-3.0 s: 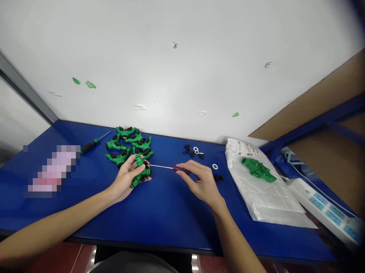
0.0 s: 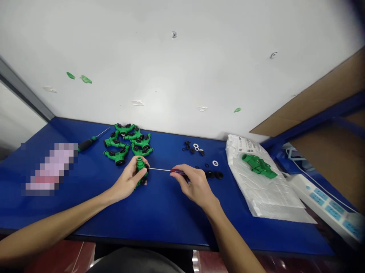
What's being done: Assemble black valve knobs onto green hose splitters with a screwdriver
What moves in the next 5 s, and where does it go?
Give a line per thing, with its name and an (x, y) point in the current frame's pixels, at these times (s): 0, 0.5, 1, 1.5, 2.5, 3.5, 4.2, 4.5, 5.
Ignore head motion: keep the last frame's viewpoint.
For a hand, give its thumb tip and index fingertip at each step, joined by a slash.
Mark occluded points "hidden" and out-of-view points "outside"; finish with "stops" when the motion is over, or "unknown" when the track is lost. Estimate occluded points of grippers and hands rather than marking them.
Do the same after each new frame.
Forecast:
green hose splitter: (141, 171) (141, 172) (141, 172) (140, 171) (141, 172) (143, 174) (144, 188) (143, 193) (149, 172)
red-handled screwdriver: (171, 171) (170, 171) (171, 170) (169, 169) (168, 174) (169, 178) (173, 160) stops
left hand: (149, 166)/(147, 164) (149, 166)/(147, 164) (149, 165)/(148, 164) (150, 164)/(147, 161) (150, 166)/(148, 165) (152, 169)/(150, 168) (149, 168)/(157, 169) (151, 168)/(156, 173) (152, 173)/(150, 163)
right hand: (171, 172)/(171, 172) (171, 174)/(171, 173) (173, 173)/(171, 174) (172, 173)/(168, 170) (169, 176)/(168, 175) (171, 174)/(173, 184) (158, 180)/(155, 169) (148, 188)/(149, 180) (160, 177)/(165, 163)

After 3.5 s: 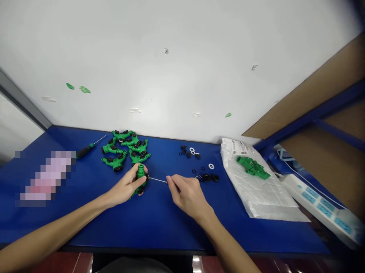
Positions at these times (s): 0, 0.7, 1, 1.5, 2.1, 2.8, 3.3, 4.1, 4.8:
green hose splitter: (141, 179) (143, 192) (142, 197) (148, 176) (154, 174) (136, 168) (133, 166) stops
red-handled screwdriver: (167, 182) (170, 165) stops
green hose splitter: (249, 165) (249, 165) (249, 165) (249, 165) (249, 165) (249, 165) (248, 163) (145, 185) (150, 188)
left hand: (150, 174)/(147, 173) (147, 173)/(155, 174) (149, 173)/(154, 178) (150, 178)/(147, 168) (144, 174)/(140, 170) (137, 169)/(135, 170) (141, 177)/(142, 179) (153, 182)/(152, 173) (156, 184)/(154, 180)
right hand: (168, 178)/(170, 189) (155, 184)/(153, 174) (146, 193)/(147, 185) (157, 181)/(162, 168) (156, 179)/(158, 171) (147, 174)/(152, 163) (246, 164)/(246, 161) (156, 188)/(151, 180) (201, 156)/(199, 150)

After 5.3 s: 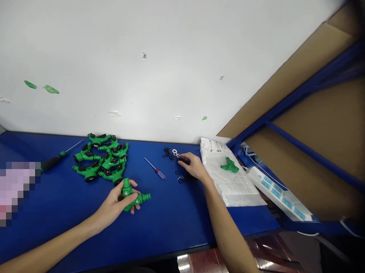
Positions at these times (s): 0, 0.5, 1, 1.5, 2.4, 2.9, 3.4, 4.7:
white washer: (192, 166) (192, 166) (193, 167) (188, 167) (145, 190) (141, 192) (139, 190) (143, 196)
left hand: (138, 189)/(137, 186) (138, 192)/(137, 184) (140, 196)/(131, 191) (139, 195)/(130, 194) (136, 187)/(130, 192) (136, 186)/(133, 190) (135, 186)/(131, 190) (137, 193)/(130, 198)
right hand: (181, 162)/(179, 158) (189, 180)/(187, 175) (192, 169)/(193, 168) (186, 169)/(192, 170) (140, 203)/(142, 190) (138, 202)/(135, 189) (140, 191)/(138, 186) (143, 196)/(141, 191)

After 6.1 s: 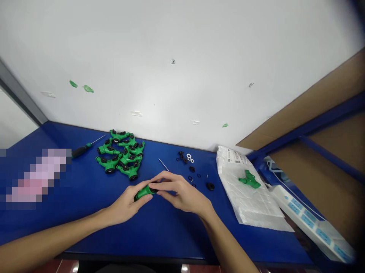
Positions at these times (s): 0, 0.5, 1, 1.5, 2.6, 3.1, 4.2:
green hose splitter: (145, 192) (143, 192) (144, 195) (145, 193) (145, 195) (144, 195) (140, 204)
left hand: (152, 195)/(157, 182) (151, 196)/(158, 184) (151, 198)/(158, 193) (153, 199)/(158, 197) (153, 200)/(158, 194) (153, 199)/(158, 195) (151, 207)/(152, 210)
right hand: (158, 192)/(145, 186) (155, 194)/(146, 187) (156, 197)/(145, 194) (153, 203)/(148, 184) (152, 198)/(152, 190) (151, 196)/(154, 192) (150, 194)/(155, 200)

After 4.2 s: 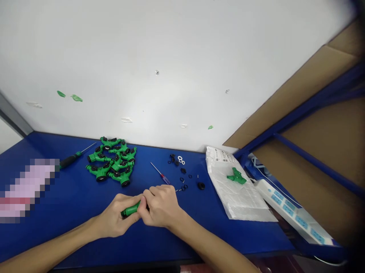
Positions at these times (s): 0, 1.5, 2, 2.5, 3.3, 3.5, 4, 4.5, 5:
green hose splitter: (132, 209) (136, 200) (138, 203) (139, 202) stops
white washer: (183, 162) (148, 194) (148, 200) (147, 200) (147, 199) stops
left hand: (143, 211)/(145, 213) (143, 206)/(150, 192) (143, 208)/(153, 190) (144, 208)/(154, 193) (145, 208)/(149, 194) (145, 209)/(150, 195) (144, 208)/(151, 193) (144, 207)/(152, 190) (143, 204)/(146, 196)
right hand: (142, 198)/(148, 204) (146, 197)/(147, 193) (146, 201)/(147, 195) (146, 200)/(148, 195) (145, 200)/(147, 195) (145, 199)/(147, 195) (145, 198)/(146, 195) (144, 199)/(147, 194) (177, 164)/(175, 161)

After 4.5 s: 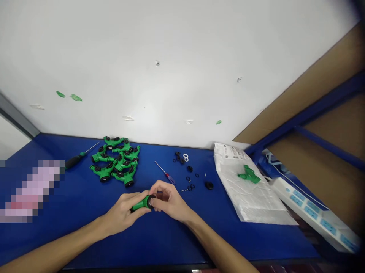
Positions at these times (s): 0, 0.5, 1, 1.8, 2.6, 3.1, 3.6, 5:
green hose splitter: (142, 203) (141, 202) (142, 197) (140, 207) (139, 207) (139, 194) (144, 199) (138, 200)
black threaded collar: (151, 201) (148, 199) (145, 191) (143, 200) (141, 201) (131, 190) hidden hidden
white washer: (150, 200) (148, 199) (145, 191) (143, 200) (141, 201) hidden hidden hidden
black valve knob: (182, 162) (183, 161) (167, 177) (166, 179) (166, 179) (166, 179) (166, 179) (150, 197)
left hand: (147, 208)/(156, 192) (147, 205)/(150, 197) (145, 197)/(148, 193) (147, 209)/(145, 202) (144, 210)/(141, 207) (143, 193)/(139, 188) (145, 191)/(146, 191) (149, 204)/(146, 183)
right hand: (147, 201)/(151, 196) (182, 162)/(180, 159) (169, 176)/(165, 173) (166, 181)/(162, 175) (187, 165)/(184, 167) (195, 168)/(193, 168) (197, 164)/(195, 167) (150, 200)/(148, 193)

